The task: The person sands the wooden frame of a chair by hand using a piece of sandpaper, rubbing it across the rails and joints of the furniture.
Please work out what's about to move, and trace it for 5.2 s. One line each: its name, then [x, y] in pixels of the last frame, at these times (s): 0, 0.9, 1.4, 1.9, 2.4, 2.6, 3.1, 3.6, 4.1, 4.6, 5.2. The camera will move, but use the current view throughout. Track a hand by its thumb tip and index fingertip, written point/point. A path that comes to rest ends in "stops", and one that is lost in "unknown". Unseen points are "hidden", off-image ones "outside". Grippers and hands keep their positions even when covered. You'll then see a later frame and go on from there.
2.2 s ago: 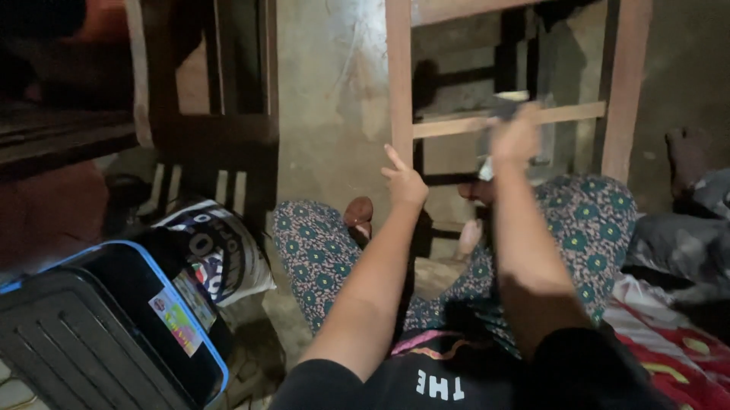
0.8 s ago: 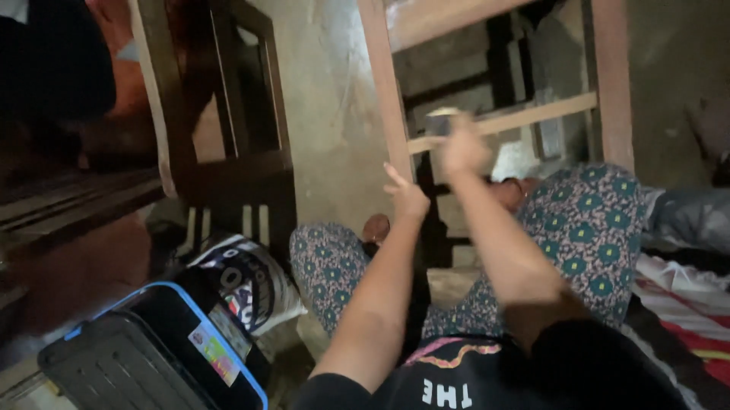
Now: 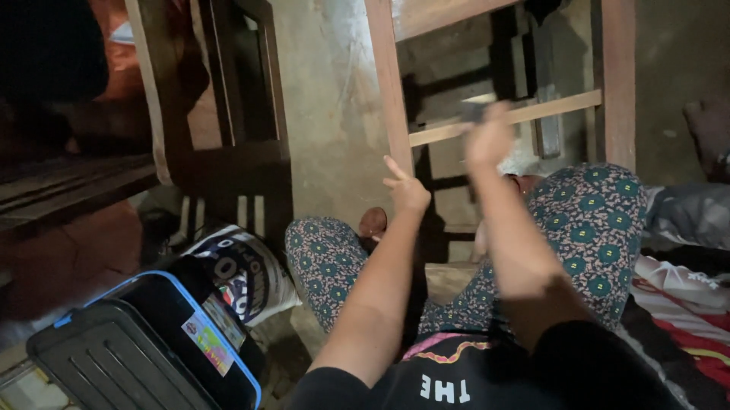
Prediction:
folded dark sandpaper with yellow backing: [478, 113] [527, 110] [492, 107] [466, 115] [432, 124] [522, 104] [512, 117] [499, 115] [500, 115] [462, 120] [485, 110]
right hand: [466, 125]/[488, 112] [506, 119]/[529, 108] [478, 121]/[499, 105] [457, 129]/[482, 114] [434, 137]/[449, 120] [506, 118]/[543, 101] [491, 127]/[522, 114] [483, 126]/[508, 115] [483, 126]/[505, 117] [453, 133]/[475, 122] [470, 126]/[498, 109]

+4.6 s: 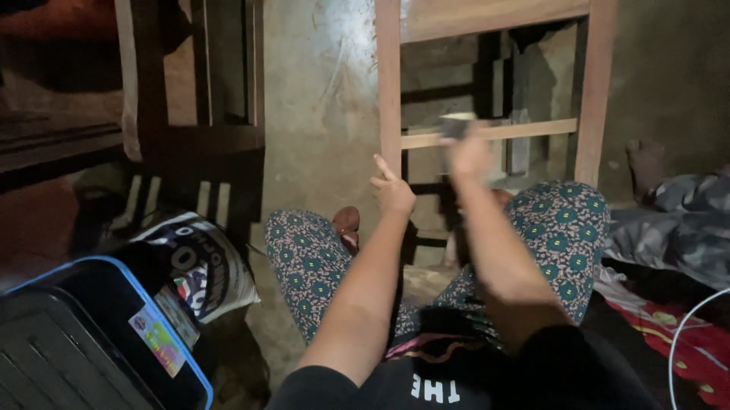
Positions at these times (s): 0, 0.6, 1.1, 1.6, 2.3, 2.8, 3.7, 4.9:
folded dark sandpaper with yellow backing: [456, 129] [476, 122] [465, 123] [437, 128] [513, 125] [499, 123] [412, 128] [408, 159]
left hand: [401, 195]/[373, 156] [403, 197]/[374, 158] [402, 194]/[375, 158] [402, 194]/[374, 157] [401, 195]/[374, 157] [404, 195]/[375, 157] [400, 193]/[372, 157] [416, 173]/[409, 162]
right hand: [447, 140]/[467, 132] [461, 135]/[489, 123] [455, 137]/[480, 120] [433, 139]/[453, 128] [497, 134]/[528, 122] [485, 130]/[511, 120] [414, 141]/[433, 123] [427, 151]/[426, 145]

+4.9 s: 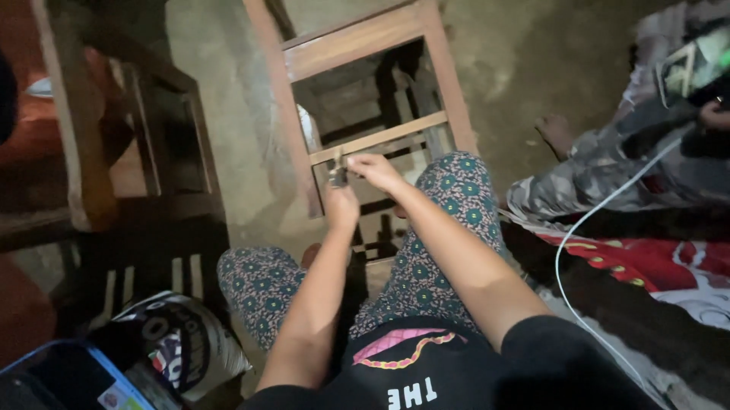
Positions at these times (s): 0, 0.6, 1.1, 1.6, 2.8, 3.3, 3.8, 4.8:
folded dark sandpaper with yellow backing: [338, 174] [320, 178] [328, 163] [364, 152] [367, 148] [329, 162] [332, 166] [336, 160]
left hand: [349, 185]/[342, 178] [329, 189]/[323, 188] [342, 182]/[335, 156] [366, 162]/[366, 146] [391, 160]/[374, 147] [343, 178]/[331, 157] [343, 181]/[334, 159] [348, 171]/[338, 153]
right hand: [349, 162]/[349, 158] [384, 154]/[391, 122] [404, 178]/[403, 136] [416, 178]/[409, 135] [421, 177]/[411, 136] [383, 165]/[382, 136] [373, 159]/[387, 148] [375, 160]/[388, 148]

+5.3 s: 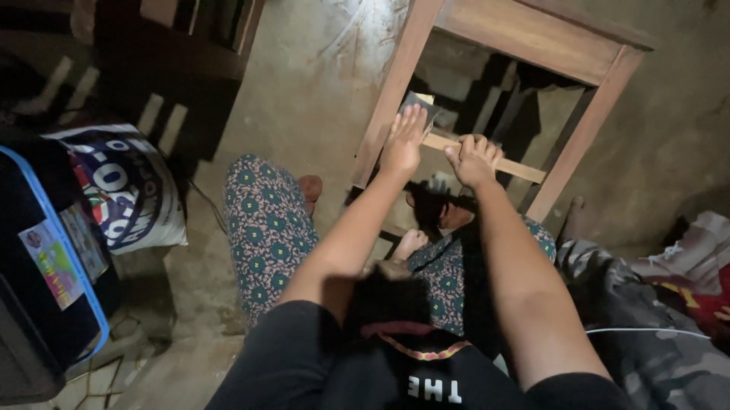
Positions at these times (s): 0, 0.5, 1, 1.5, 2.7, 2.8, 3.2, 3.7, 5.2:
folded dark sandpaper with yellow backing: [417, 113] [418, 117] [411, 129] [411, 131] [418, 135] [446, 139] [442, 134] [419, 122] [407, 126]
left hand: [421, 136]/[425, 109] [424, 142]/[425, 116] [412, 152]/[418, 125] [406, 158]/[415, 127] [417, 158]/[424, 133] [433, 158]/[439, 138] [433, 153]/[441, 130] [418, 144]/[422, 120] [409, 149]/[413, 126]
right hand: [447, 148]/[463, 143] [448, 150]/[463, 144] [447, 149]/[462, 144] [448, 147]/[464, 142] [451, 154]/[466, 146] [453, 162]/[467, 149] [450, 171]/[465, 145] [452, 173]/[464, 145] [463, 172]/[485, 144]

